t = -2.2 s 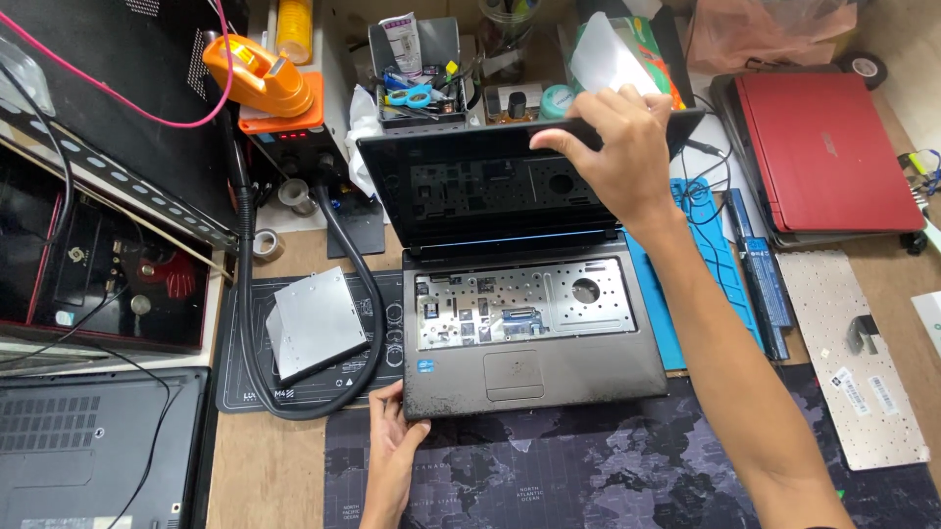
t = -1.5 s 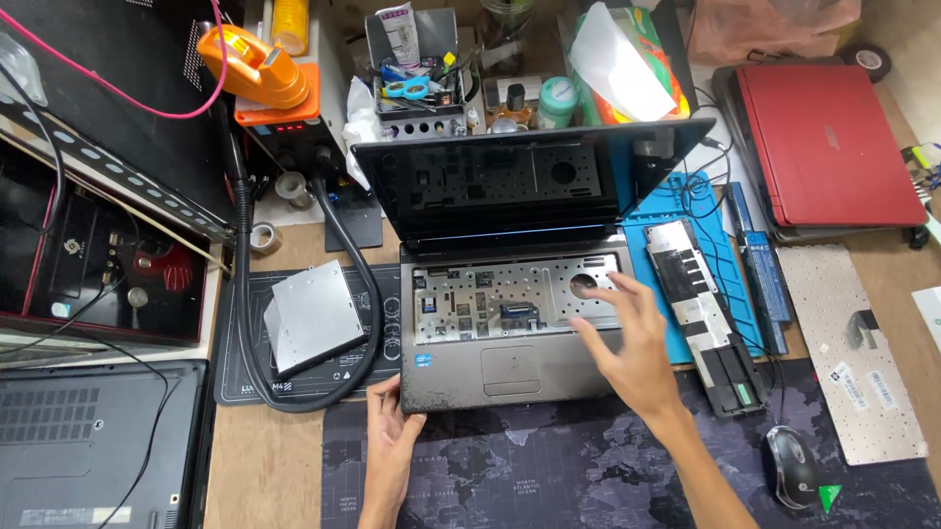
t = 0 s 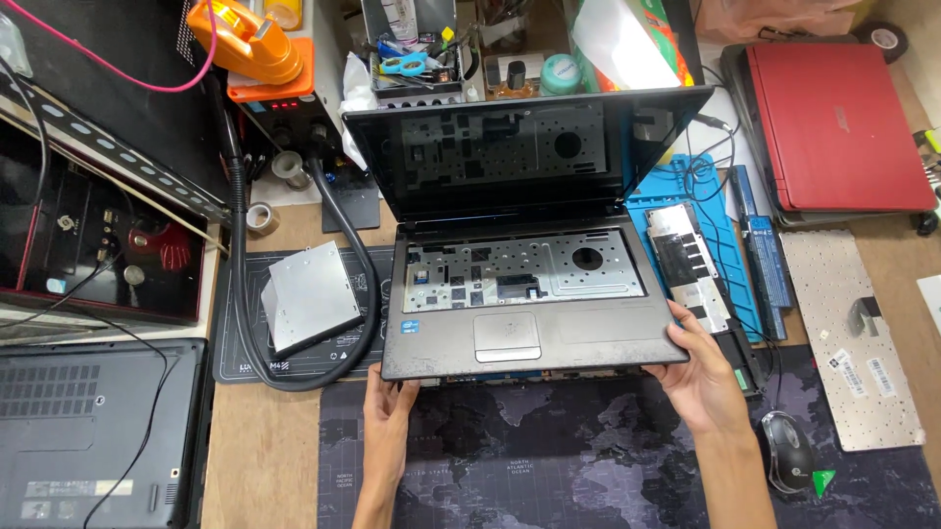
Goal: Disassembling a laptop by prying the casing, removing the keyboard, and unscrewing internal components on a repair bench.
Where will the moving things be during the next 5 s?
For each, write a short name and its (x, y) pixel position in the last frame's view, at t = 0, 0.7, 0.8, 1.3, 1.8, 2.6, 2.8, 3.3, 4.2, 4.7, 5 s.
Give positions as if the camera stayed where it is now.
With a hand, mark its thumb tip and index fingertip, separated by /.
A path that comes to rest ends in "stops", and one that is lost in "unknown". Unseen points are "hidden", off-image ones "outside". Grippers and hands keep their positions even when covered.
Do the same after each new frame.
gray laptop palm rest cover: (526, 301) (535, 339) (530, 349) (505, 364) (509, 345) (516, 351) (519, 352) (525, 352) (512, 360) (512, 346) (513, 348)
laptop keyboard with black keys and silver back: (853, 338) (853, 338) (853, 338) (853, 338) (853, 338) (853, 338) (851, 338) (730, 386) (501, 299) (507, 318) (508, 320)
left hand: (413, 377)/(402, 360) (387, 379)/(393, 363) (363, 374)/(387, 362) (372, 368)/(370, 349) (425, 331)/(390, 300) (626, 401)/(634, 359) (622, 397)/(630, 362) (606, 363)/(611, 327) (544, 440)/(513, 379) (538, 428)/(512, 367) (543, 436)/(515, 364)
right hand: (671, 329)/(665, 304) (691, 361)/(683, 332) (687, 367)/(676, 340) (649, 375)/(634, 361) (642, 375)/(644, 349) (812, 334)/(874, 297) (818, 333)/(891, 288) (759, 411)/(678, 336) (526, 307)/(537, 256) (526, 333)/(535, 273) (522, 329)/(531, 274)

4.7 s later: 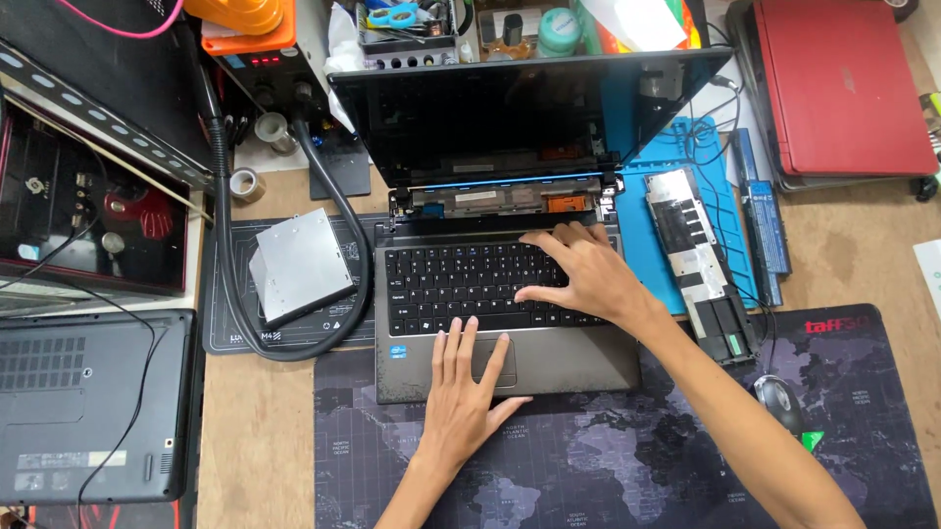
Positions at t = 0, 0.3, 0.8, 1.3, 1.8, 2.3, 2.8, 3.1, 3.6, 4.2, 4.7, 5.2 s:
gray laptop palm rest cover: (504, 314) (505, 316) (502, 315) (499, 320) (504, 331) (505, 354) (511, 369) (518, 372) (513, 351) (679, 244) (868, 115) (848, 102)
laptop keyboard with black keys and silver back: (500, 287) (501, 288) (500, 289) (497, 293) (503, 312) (504, 335) (510, 351) (518, 355) (511, 330) (737, 197) (939, 103) (878, 99)
left hand: (530, 395)/(505, 335) (535, 403)/(507, 332) (413, 315)/(389, 285) (387, 303)/(372, 287) (381, 317)/(376, 298) (380, 313)/(381, 282) (405, 329)/(394, 306) (417, 331)/(403, 308) (365, 319)/(381, 304) (577, 389)/(572, 361) (628, 369)/(627, 318) (636, 367)/(629, 317)
right hand: (519, 301)/(528, 240) (515, 297)/(524, 241) (562, 310)/(567, 272) (609, 284)/(623, 266) (636, 286)/(629, 272) (630, 297)/(634, 296) (610, 300)/(611, 293) (601, 308)/(616, 281) (657, 306)/(671, 287) (770, 297)/(744, 276) (898, 248)/(886, 228) (889, 202)/(878, 230)

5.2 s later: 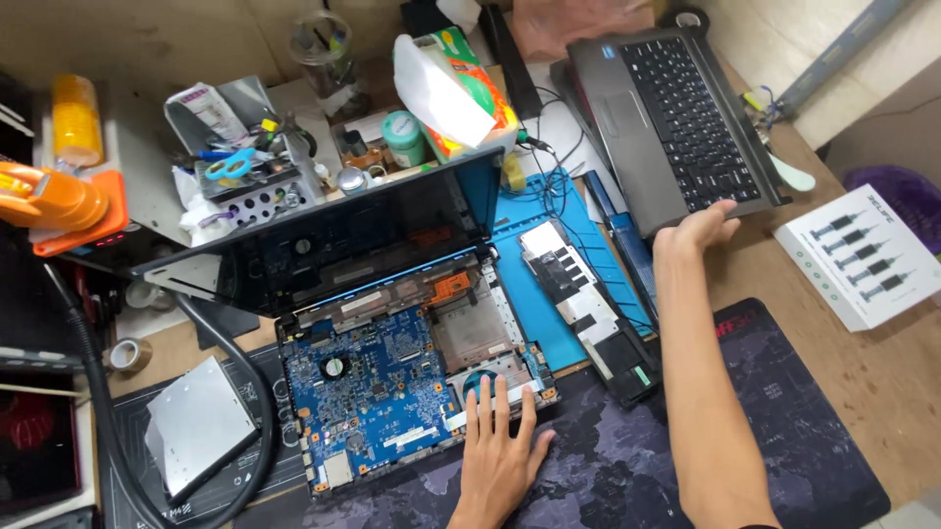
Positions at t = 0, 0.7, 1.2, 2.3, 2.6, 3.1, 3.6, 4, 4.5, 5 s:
black Acer laptop with blue motherboard: (393, 309) (393, 309) (393, 309) (393, 309) (393, 309) (393, 309) (384, 317) (399, 353) (422, 346) (425, 348)
left hand: (554, 432)/(531, 386) (554, 438)/(529, 394) (514, 431)/(522, 397) (319, 457)/(318, 433) (280, 421)/(273, 387) (299, 411)/(289, 378) (287, 413)/(277, 382) (285, 414)/(277, 384) (290, 412)/(294, 388) (289, 412)/(297, 388)
right hand: (733, 206)/(740, 227) (665, 235)/(708, 228) (526, 395)/(524, 373) (518, 403)/(513, 400) (519, 402)/(512, 401) (450, 373)/(442, 355) (309, 286)/(291, 226) (351, 385)/(346, 352) (300, 397)/(323, 372) (265, 277)/(261, 263)

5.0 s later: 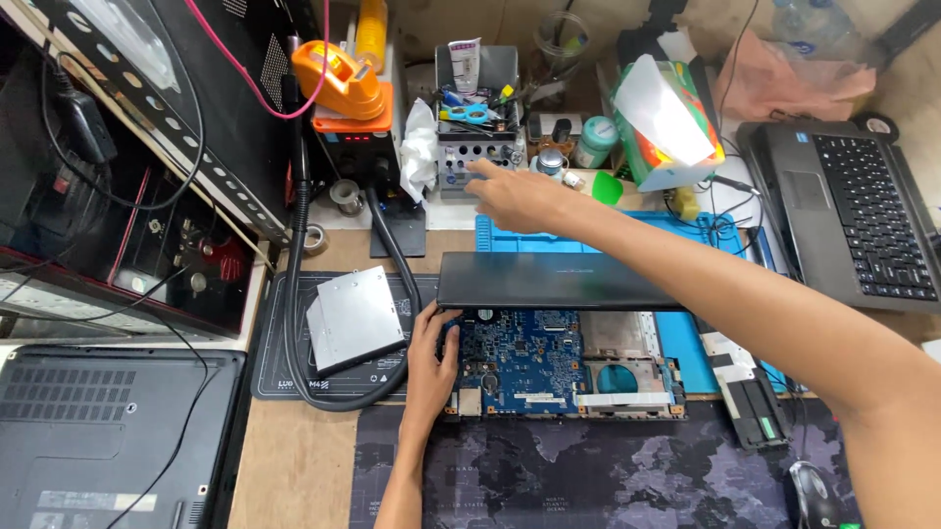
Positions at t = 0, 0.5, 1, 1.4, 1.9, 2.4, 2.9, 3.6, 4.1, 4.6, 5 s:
black Acer laptop with blue motherboard: (559, 323) (558, 324) (560, 324) (566, 323) (560, 321) (567, 333) (571, 336) (562, 299) stops
thin black pry tool: hidden hidden (751, 326) hidden hidden hidden hidden hidden hidden (643, 381) (636, 404)
left hand: (451, 327)/(462, 311) (452, 326)/(463, 309) (457, 330)/(460, 311) (462, 317)/(428, 270) (464, 280)/(474, 268) (467, 293)/(479, 286) (469, 284)/(481, 280) (475, 217)/(473, 223) (477, 256)/(449, 229) (595, 374)/(603, 356) (583, 396)/(580, 410)
right hand: (481, 205)/(475, 195) (484, 195)/(482, 174) (790, 301)/(799, 269) (648, 411)/(624, 381) (600, 422)/(607, 369) (621, 429)/(618, 391) (624, 441)/(632, 416) (627, 439)/(630, 409) (645, 444)/(636, 413) (673, 374)/(622, 376) (603, 401)/(591, 404)

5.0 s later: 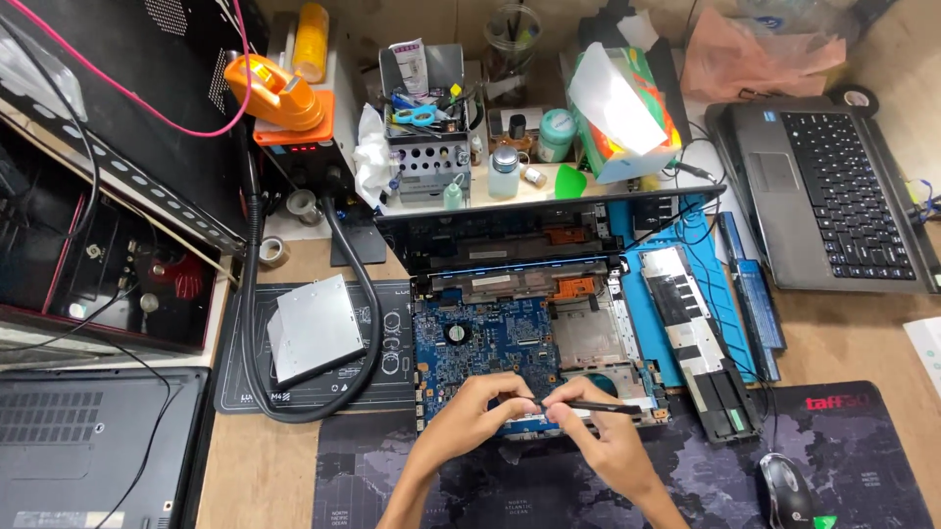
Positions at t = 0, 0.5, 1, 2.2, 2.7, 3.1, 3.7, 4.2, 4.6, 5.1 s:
thin black pry tool: (588, 406) (535, 361) (494, 312) (479, 332) (476, 333) (479, 332) (481, 332) (483, 332) (476, 327) (514, 303)
left hand: (535, 399)/(534, 413) (426, 359)/(432, 358) (417, 360)/(428, 354) (432, 304)/(436, 306) (430, 306)/(436, 308) (428, 303)/(437, 305) (428, 302)/(437, 303) (431, 299)/(437, 302) (435, 297)/(437, 295) (428, 323)/(429, 299)
right hand: (555, 404)/(544, 407) (506, 357)/(497, 350) (469, 308)/(474, 307) (466, 325)/(472, 328) (465, 325)/(472, 334) (464, 323)/(472, 331) (466, 322)/(471, 328) (467, 320)/(471, 325) (467, 319)/(466, 318) (486, 308)/(498, 315)

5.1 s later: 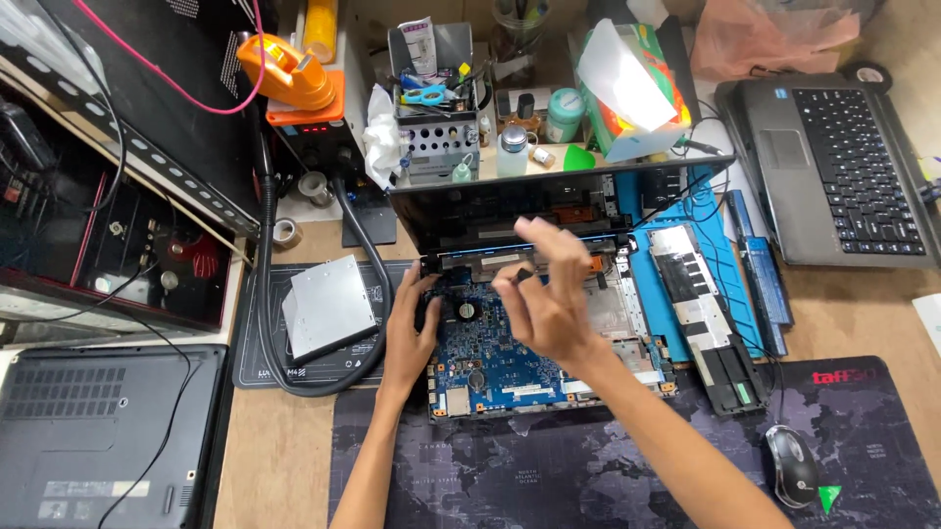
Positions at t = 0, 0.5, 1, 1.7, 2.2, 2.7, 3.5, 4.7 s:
black Acer laptop with blue motherboard: (532, 276) (530, 292) (543, 315) (542, 320) (543, 311) (541, 313) stops
thin black pry tool: (523, 275) (541, 233) (577, 318) (539, 209) (469, 167) (440, 126) hidden hidden
left hand: (438, 298)/(439, 275) (424, 296)/(411, 264) (442, 308)/(412, 263) (441, 310)/(411, 262) (436, 305)/(418, 263) (429, 298)/(430, 274) stops
right hand: (497, 278)/(508, 287) (530, 258)/(538, 266) (565, 345)/(547, 340) (524, 221)/(528, 169) (458, 160)/(465, 137) (424, 129)/(423, 124) (422, 140)/(423, 143) (476, 219)/(464, 218)

